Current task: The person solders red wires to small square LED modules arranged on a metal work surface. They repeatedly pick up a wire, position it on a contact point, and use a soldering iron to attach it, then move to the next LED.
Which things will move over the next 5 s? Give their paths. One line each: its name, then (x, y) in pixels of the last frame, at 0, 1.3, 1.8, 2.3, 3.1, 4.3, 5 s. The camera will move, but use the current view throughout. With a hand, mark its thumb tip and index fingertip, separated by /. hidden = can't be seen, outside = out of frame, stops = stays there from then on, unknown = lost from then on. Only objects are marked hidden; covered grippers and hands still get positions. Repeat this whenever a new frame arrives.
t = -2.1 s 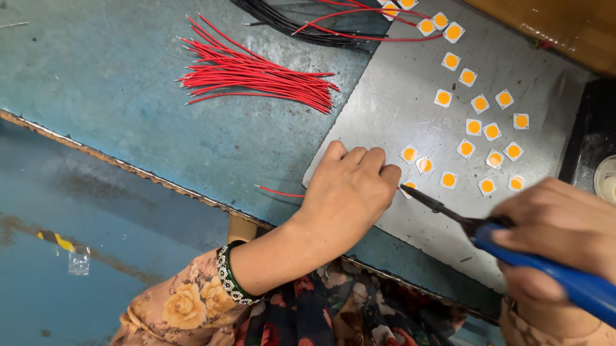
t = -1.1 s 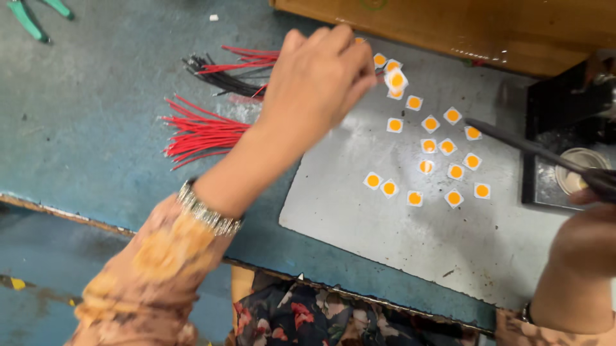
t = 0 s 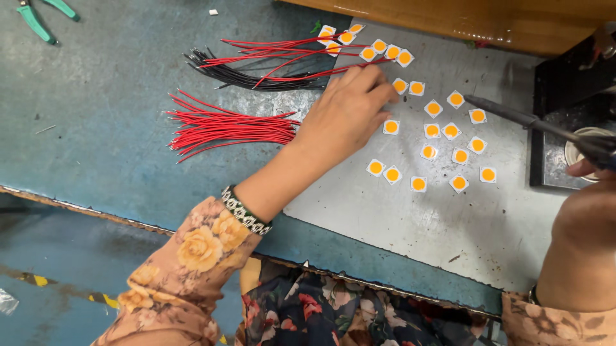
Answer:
blue soldering iron: (595, 149) (529, 116) hidden hidden (553, 162) (541, 174) (490, 232)
red wire: hidden hidden hidden (239, 120) (321, 176) (309, 196) (305, 197)
square LED module: (400, 86) (379, 147) stops
left hand: (385, 124)/(390, 104) (317, 105)/(315, 96) (271, 127)/(266, 119) (268, 126)/(261, 120) (366, 182)/(359, 163) (355, 203)/(358, 192) (349, 199)/(347, 189)
right hand: outside/(576, 165) (596, 169)/(553, 169) unknown

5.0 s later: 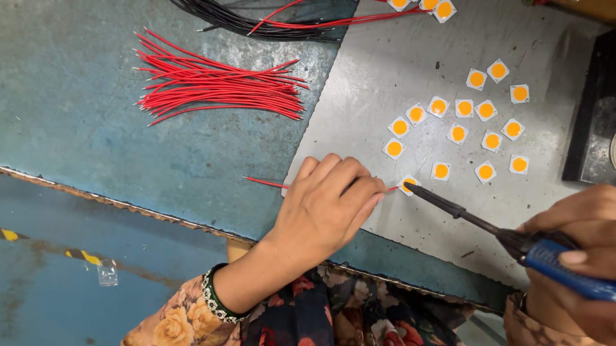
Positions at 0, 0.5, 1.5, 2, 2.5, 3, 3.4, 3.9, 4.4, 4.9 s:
blue soldering iron: (534, 252) (516, 250) (516, 253) (515, 254) (503, 259) (504, 269) (494, 269) (543, 260) (594, 238) outside
red wire: (322, 189) (321, 192) (319, 195) (318, 196) (317, 196) (315, 197) (316, 198) (314, 197) (325, 213) (348, 15)
square LED module: (409, 185) (409, 185) (409, 185) (409, 185) (409, 185) (409, 185) (409, 185) (409, 185) (410, 227) (463, 39)
left hand: (379, 199)/(379, 188) (379, 202)/(378, 192) (375, 205)/(376, 196) (373, 204)/(374, 195) (372, 205)/(371, 197) (372, 206)/(369, 196) (372, 207)/(370, 197) (372, 203)/(368, 195) (386, 227)/(380, 220) (427, 37)/(421, 25)
right hand: (520, 262)/(555, 248) (515, 275)/(542, 255) (506, 269)/(545, 257) (511, 277)/(537, 259) (506, 287)/(528, 265) (503, 292)/(524, 278) (498, 295)/(509, 274) (526, 266)/(545, 249) (577, 252)/(576, 225) outside

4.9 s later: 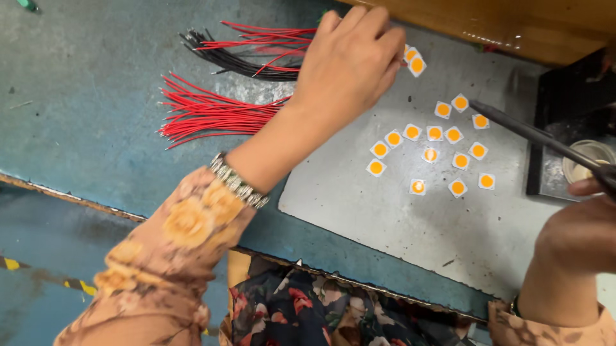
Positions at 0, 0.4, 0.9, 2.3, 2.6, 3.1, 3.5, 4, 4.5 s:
blue soldering iron: (597, 170) (600, 167) (565, 172) (533, 235) (520, 252) (499, 239) (493, 240) (490, 238) (487, 239)
red wire: (332, 53) (326, 33) (322, 70) stops
square LED module: (417, 65) (410, 42) (394, 65) stops
left hand: (391, 66)/(385, 57) (376, 53)/(368, 31) (278, 123)/(273, 111) (387, 204)/(379, 197) (389, 209)/(380, 205) stops
right hand: outside/(586, 195) outside/(586, 188) outside/(567, 184) (522, 243)/(565, 227) (512, 270)/(548, 255) (514, 266)/(515, 239) (547, 285)/(513, 245) (531, 277)/(509, 243) (500, 261)/(506, 242)

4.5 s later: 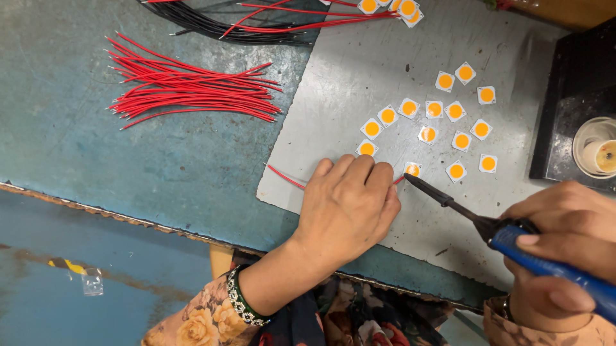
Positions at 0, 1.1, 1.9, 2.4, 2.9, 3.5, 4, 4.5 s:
blue soldering iron: (504, 235) (491, 241) (504, 226) (549, 230) (568, 226) outside (604, 172) (593, 171)
red wire: (333, 194) (336, 194) (335, 194) (336, 194) (334, 195) (312, 52) (308, 64) (308, 64)
square LED module: (412, 170) (412, 170) (412, 170) (412, 170) (411, 174) (402, 59) (398, 63) (398, 63)
left hand: (391, 190)/(380, 190) (391, 189)/(380, 189) (389, 190)/(381, 187) (391, 192)/(383, 186) (394, 195)/(386, 190) (377, 71)/(368, 46) (241, 109)/(234, 91) (271, 118)/(265, 106)
right hand: (519, 263)/(526, 239) (497, 266)/(514, 247) (572, 276)/(532, 230) (525, 243)/(543, 238) (548, 237)/(558, 225) (608, 215)/(593, 195) outside/(587, 185) outside/(577, 185)

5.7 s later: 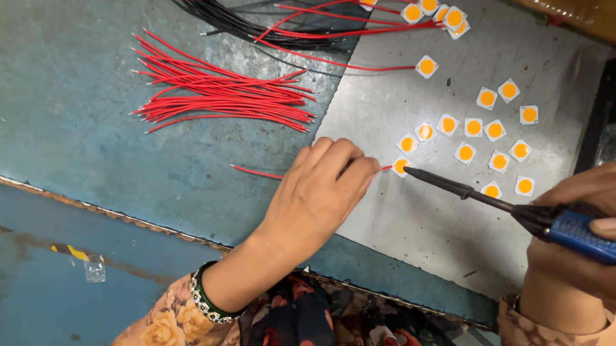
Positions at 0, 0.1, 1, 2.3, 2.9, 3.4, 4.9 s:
blue soldering iron: (556, 225) (551, 225) (522, 230) (498, 231) (502, 227) (497, 225) hidden
red wire: (312, 178) (315, 176) (316, 180) (313, 184) (312, 182) (312, 182) (416, 23)
square LED module: (400, 166) (400, 166) (400, 166) (400, 166) (400, 166) (400, 166) (503, 43)
left hand: (372, 180)/(373, 169) (374, 181)/(377, 169) (369, 185)/(377, 172) (362, 187)/(372, 171) (360, 185)/(369, 170) (361, 184)/(368, 171) (463, 52)/(483, 19)
right hand: (530, 233)/(549, 210) (532, 243)/(543, 208) (506, 240)/(563, 226) (496, 242)/(538, 238) (491, 236)/(530, 228) (533, 256)/(530, 231) unknown

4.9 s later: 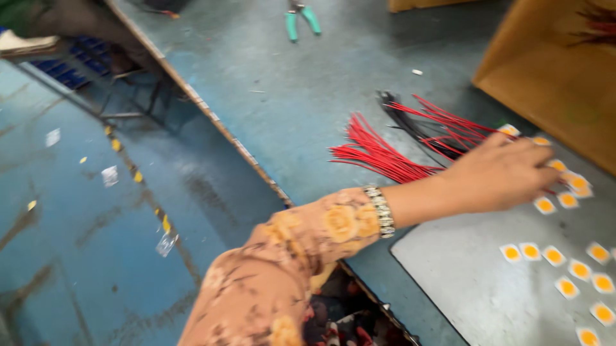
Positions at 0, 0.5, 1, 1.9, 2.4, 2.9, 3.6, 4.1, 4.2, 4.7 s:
red wire: (501, 173) (446, 148) stops
red wire: hidden hidden hidden hidden hidden hidden (370, 163) (407, 248) (400, 238) (398, 240)
square LED module: (568, 199) (510, 171) stops
square LED module: (588, 337) (588, 337) (588, 337) (588, 337) (588, 337) (588, 337) (588, 337) (588, 337) (465, 266) (468, 262)
square LED module: (588, 302) (588, 302) (588, 302) (538, 276) (496, 275) stops
left hand: (536, 196)/(552, 181) (501, 228)/(515, 213) (553, 256)/(582, 241) (525, 276)/(538, 273) (547, 254)/(575, 261) (405, 160)/(409, 149) (399, 182)/(404, 174) (449, 277)/(446, 267) (442, 266)/(440, 257) (441, 263)/(441, 254)

